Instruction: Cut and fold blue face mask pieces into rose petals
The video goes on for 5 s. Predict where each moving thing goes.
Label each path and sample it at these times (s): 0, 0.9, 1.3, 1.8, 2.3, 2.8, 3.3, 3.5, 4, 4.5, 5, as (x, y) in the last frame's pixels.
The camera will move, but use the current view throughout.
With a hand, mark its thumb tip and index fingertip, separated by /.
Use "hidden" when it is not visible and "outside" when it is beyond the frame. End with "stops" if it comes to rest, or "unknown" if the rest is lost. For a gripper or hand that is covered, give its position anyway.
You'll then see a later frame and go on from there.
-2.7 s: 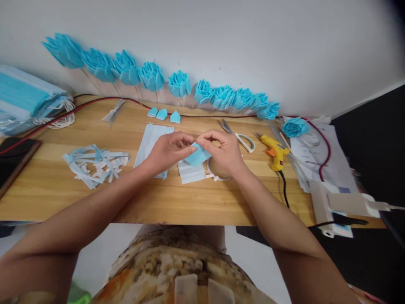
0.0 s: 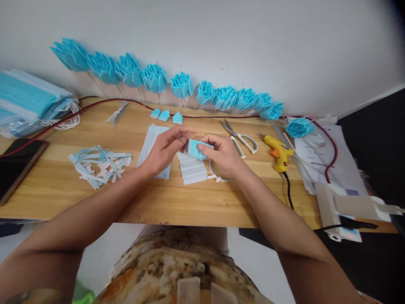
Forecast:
small blue mask square: (199, 149) (195, 153) (193, 145) (192, 144) (194, 139) (195, 138) (196, 140) (195, 140) (199, 137) (205, 143) (197, 145)
left hand: (191, 138)/(196, 138) (194, 143)/(191, 147) (190, 139)/(186, 142) (190, 135)/(187, 135) (183, 123)/(187, 136) (193, 135)/(184, 148) (196, 136)/(185, 147) (193, 135)/(185, 146) (190, 131)/(185, 143) (192, 134)/(184, 135) (192, 132)/(196, 140)
right hand: (196, 146)/(197, 150) (197, 144)/(198, 149) (201, 143)/(200, 145) (203, 141)/(198, 132) (202, 136)/(202, 136) (207, 130)/(205, 137) (197, 138)/(207, 145) (197, 138)/(204, 143) (203, 133)/(206, 138) (206, 135)/(204, 138) (197, 141)/(201, 147)

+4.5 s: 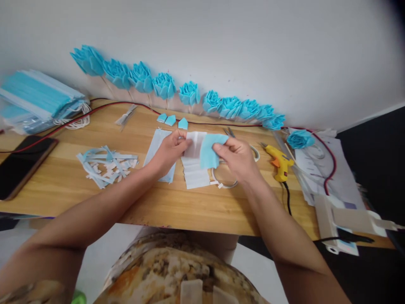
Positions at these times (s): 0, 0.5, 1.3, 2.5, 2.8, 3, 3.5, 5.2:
small blue mask square: (210, 150) (203, 152) (199, 145) (204, 156) (202, 157) (201, 157) (203, 147) (208, 144)
pleated blue and white mask piece: (196, 174) (196, 174) (196, 174) (196, 174) (196, 174) (196, 174) (196, 174) (188, 167)
left hand: (198, 141)/(190, 141) (199, 140)/(201, 147) (199, 142)/(198, 142) (195, 152)/(197, 156) (202, 148)/(200, 145) (202, 149)/(195, 153) (192, 138)/(193, 128) unknown
right hand: (212, 144)/(210, 146) (203, 148)/(205, 154) (205, 146)/(205, 134) (205, 145)/(204, 152) (204, 151)/(205, 154) (205, 152)/(204, 154) (211, 144)/(210, 147) (200, 155)/(197, 155)

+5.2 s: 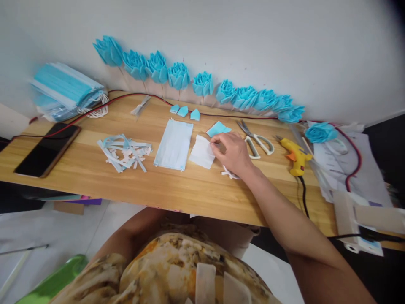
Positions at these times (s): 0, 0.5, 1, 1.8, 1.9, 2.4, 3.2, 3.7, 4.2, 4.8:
pleated blue and white mask piece: (203, 152) (214, 138) (233, 125) (221, 147) (217, 147) (237, 147) (217, 132) (222, 128) (224, 130) (214, 138)
thin white tape roll: (232, 169) (232, 169) (232, 169) (237, 165) (241, 169) (252, 172) stops
right hand: (213, 144)/(210, 144) (224, 135)/(224, 120) (239, 118)/(243, 105) (244, 156)/(237, 156) (249, 158)/(242, 160) (231, 157)/(223, 123) (222, 140)/(223, 137) (236, 127)/(236, 130) (225, 141)/(219, 142) (215, 147)/(211, 148)

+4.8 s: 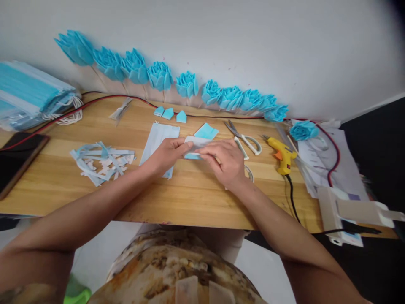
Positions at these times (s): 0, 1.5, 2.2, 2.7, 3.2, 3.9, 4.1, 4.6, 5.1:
left hand: (200, 144)/(195, 154) (196, 136)/(192, 144) (195, 137)/(195, 139) (200, 147)/(197, 151) (198, 147)/(198, 146) (197, 144)/(192, 144) (198, 144)/(194, 144) (198, 144)/(191, 144) (200, 145)/(189, 145)
right hand: (201, 153)/(197, 154) (207, 143)/(203, 140) (211, 141)/(210, 148) (198, 155)/(199, 141) (205, 152)/(202, 134) (205, 151)/(202, 132) (204, 150)/(202, 132) (203, 151)/(200, 132) (200, 155)/(195, 137)

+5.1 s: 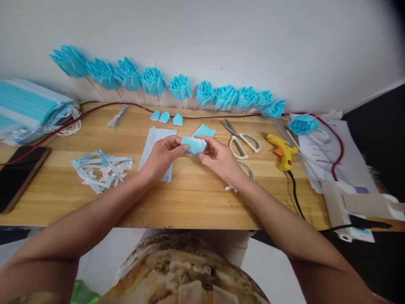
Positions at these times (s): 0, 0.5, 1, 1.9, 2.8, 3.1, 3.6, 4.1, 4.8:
pleated blue and white mask piece: (194, 146) (196, 151) (201, 153) (198, 157) (195, 149) (192, 146) (192, 148) (196, 159) (191, 147)
left hand: (195, 147)/(185, 148) (197, 150)/(191, 152) (195, 154)/(194, 160) (198, 156)/(198, 152) (193, 146)/(184, 147) (191, 141)/(183, 144) (195, 146)/(192, 147) (197, 158)/(193, 166) (196, 148)/(195, 146)
right hand: (197, 156)/(191, 139) (196, 155)/(195, 141) (206, 142)/(205, 145) (201, 148)/(199, 153) (202, 152)/(196, 135) (201, 150)/(196, 134) (198, 154)/(193, 137) (193, 155)/(197, 158) (196, 155)/(192, 138)

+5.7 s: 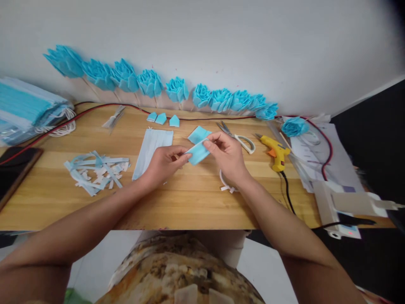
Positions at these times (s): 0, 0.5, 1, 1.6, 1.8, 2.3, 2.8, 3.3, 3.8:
pleated blue and white mask piece: (199, 151) (196, 157) (195, 152) (190, 147) (190, 147) (180, 143) (170, 134) (164, 130) (162, 127)
white-handled scissors: (236, 138) (236, 138) (236, 138) (236, 138) (236, 138) (236, 138) (237, 139) (213, 151) (204, 157)
left hand: (193, 155)/(190, 162) (196, 158)/(197, 151) (192, 151)/(195, 154) (188, 143)/(181, 147) (191, 146)/(185, 142) (186, 140)/(180, 142) (174, 130)/(171, 132) (165, 127)/(163, 127) (162, 125)/(161, 124)
right hand: (203, 142)/(204, 144) (197, 148)/(199, 152) (192, 158)/(191, 134) (198, 153)/(193, 134) (198, 153)/(193, 135) (212, 148)/(202, 137) (232, 145)/(237, 136) (224, 142)/(196, 151) (211, 154)/(193, 162)

